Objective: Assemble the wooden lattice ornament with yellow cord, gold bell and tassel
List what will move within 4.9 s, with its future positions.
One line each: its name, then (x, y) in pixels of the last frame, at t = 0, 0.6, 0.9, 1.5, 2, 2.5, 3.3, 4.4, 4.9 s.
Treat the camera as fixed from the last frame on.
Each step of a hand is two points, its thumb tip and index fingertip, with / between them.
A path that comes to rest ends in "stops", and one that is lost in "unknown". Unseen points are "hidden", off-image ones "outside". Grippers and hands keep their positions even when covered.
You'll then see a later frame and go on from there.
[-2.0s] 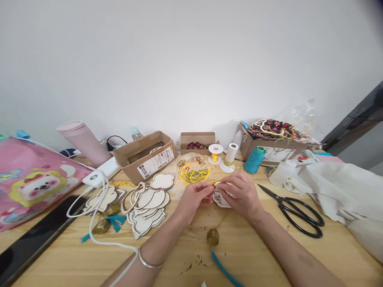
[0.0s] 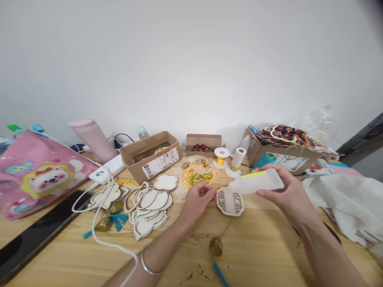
white glue bottle with yellow label: (256, 182) (254, 179) (258, 184) (253, 189) (256, 189) (264, 187) (254, 191) (258, 192) (253, 191)
yellow cord loop with bead: (212, 190) (217, 190) (217, 191) (218, 192) stops
left hand: (218, 189)/(214, 193) (220, 192)/(216, 186) (222, 194)/(219, 186) (222, 197)/(221, 187) stops
right hand: (257, 187)/(262, 169) (250, 181)/(246, 174) (242, 189)/(246, 179) (234, 196)/(238, 185) (236, 194)/(242, 183) (245, 188)/(253, 181) (235, 196)/(242, 185) stops

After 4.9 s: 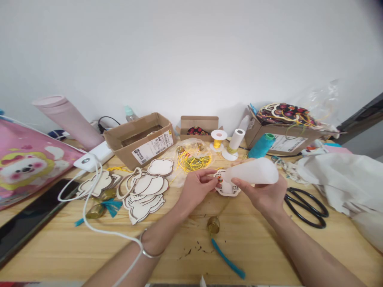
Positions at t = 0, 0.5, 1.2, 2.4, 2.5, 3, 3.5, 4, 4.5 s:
white glue bottle with yellow label: (253, 172) (254, 174) hidden (285, 159) stops
yellow cord loop with bead: (217, 176) (217, 176) (215, 173) (220, 172) (223, 168) (231, 171) (227, 173) hidden hidden
left hand: (220, 179)/(219, 172) (221, 180)/(220, 172) (218, 176)/(216, 169) (220, 173)/(221, 165) (224, 170)/(226, 163) (230, 175)/(233, 168) (226, 177)/(231, 168) (224, 194)/(228, 185) (224, 193)/(228, 188)

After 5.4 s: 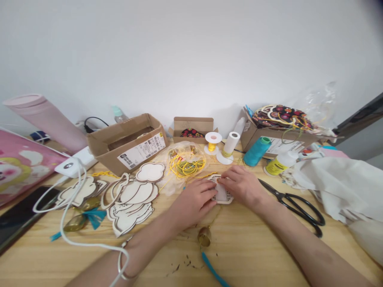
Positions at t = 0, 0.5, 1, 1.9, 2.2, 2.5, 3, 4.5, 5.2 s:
white glue bottle with yellow label: (281, 163) (281, 163) (281, 163) (281, 163) (281, 163) (281, 163) (281, 163) (281, 163) (244, 169)
yellow cord loop with bead: hidden hidden (219, 180) (220, 180) (220, 180) (220, 180) (220, 180) (206, 181) (206, 180)
left hand: (217, 201)/(221, 195) (221, 208)/(224, 184) (220, 207)/(221, 186) (220, 205)/(222, 183) (220, 205)/(221, 184) (221, 206)/(222, 183) (225, 206)/(220, 178) (208, 182)/(206, 183) (207, 183)/(205, 178)
right hand: (225, 183)/(221, 181) (228, 185)/(221, 180) (228, 186)/(221, 180) (224, 191)/(218, 180) (225, 190)/(220, 179) (230, 180)/(226, 178) (227, 181)/(225, 182) (280, 164)/(291, 157) (247, 176)/(251, 152)

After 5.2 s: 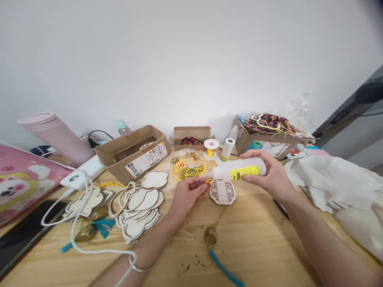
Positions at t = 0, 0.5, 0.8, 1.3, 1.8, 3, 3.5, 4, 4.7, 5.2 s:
white glue bottle with yellow label: (241, 169) (242, 167) (247, 169) (249, 163) (223, 174) (201, 175) (201, 176) (202, 172) (244, 155) (249, 170)
yellow cord loop with bead: (208, 183) (209, 182) (209, 184) (210, 187) (209, 194) (195, 199) (195, 199) (195, 199) (208, 186) (207, 184)
left hand: (210, 185)/(207, 181) (209, 184)/(207, 179) (211, 185)/(209, 180) (213, 188)/(212, 183) (212, 184)/(211, 190) (198, 175)/(190, 182) (198, 175)/(191, 182) (193, 173)/(187, 177) (210, 182)/(209, 175) (207, 181)/(202, 173)
right hand: (243, 175)/(245, 154) (254, 159)/(238, 158) (237, 175)/(237, 163) (252, 157)/(241, 157) (222, 178)/(217, 167) (225, 189)/(224, 190) unknown

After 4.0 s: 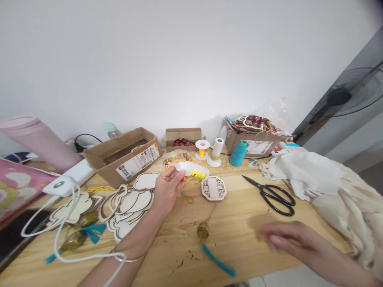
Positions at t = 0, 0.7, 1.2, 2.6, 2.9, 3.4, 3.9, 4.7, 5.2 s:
white glue bottle with yellow label: (193, 171) (230, 153) (235, 166) (229, 167) (229, 167) (229, 167) (228, 167) (227, 169) (226, 170)
yellow cord loop with bead: (188, 198) (200, 184) (199, 182) (201, 184) stops
left hand: (184, 171)/(179, 176) (201, 179)/(200, 174) (198, 179)/(194, 172) (202, 183)/(200, 176) stops
right hand: (275, 238)/(268, 229) (234, 151)/(228, 152) (225, 171)/(224, 162) (216, 172)/(223, 167) (217, 172)/(223, 166) (216, 172)/(223, 167) (215, 174)/(223, 167) (215, 175)/(223, 168) (212, 179)/(219, 172)

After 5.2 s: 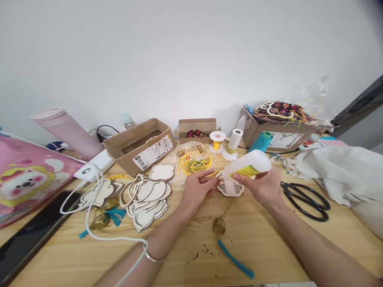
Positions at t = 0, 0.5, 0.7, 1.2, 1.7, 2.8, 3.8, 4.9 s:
white glue bottle with yellow label: (247, 165) (249, 166) (248, 166) (254, 162) (252, 162) (249, 173) (255, 165) (251, 165)
right hand: (231, 173)/(239, 166) (231, 174)/(239, 168) (231, 174)/(240, 167) (237, 168)/(246, 162) (236, 169)/(246, 160) (228, 180)/(239, 172) (237, 172)/(246, 166) (235, 174)/(241, 165)

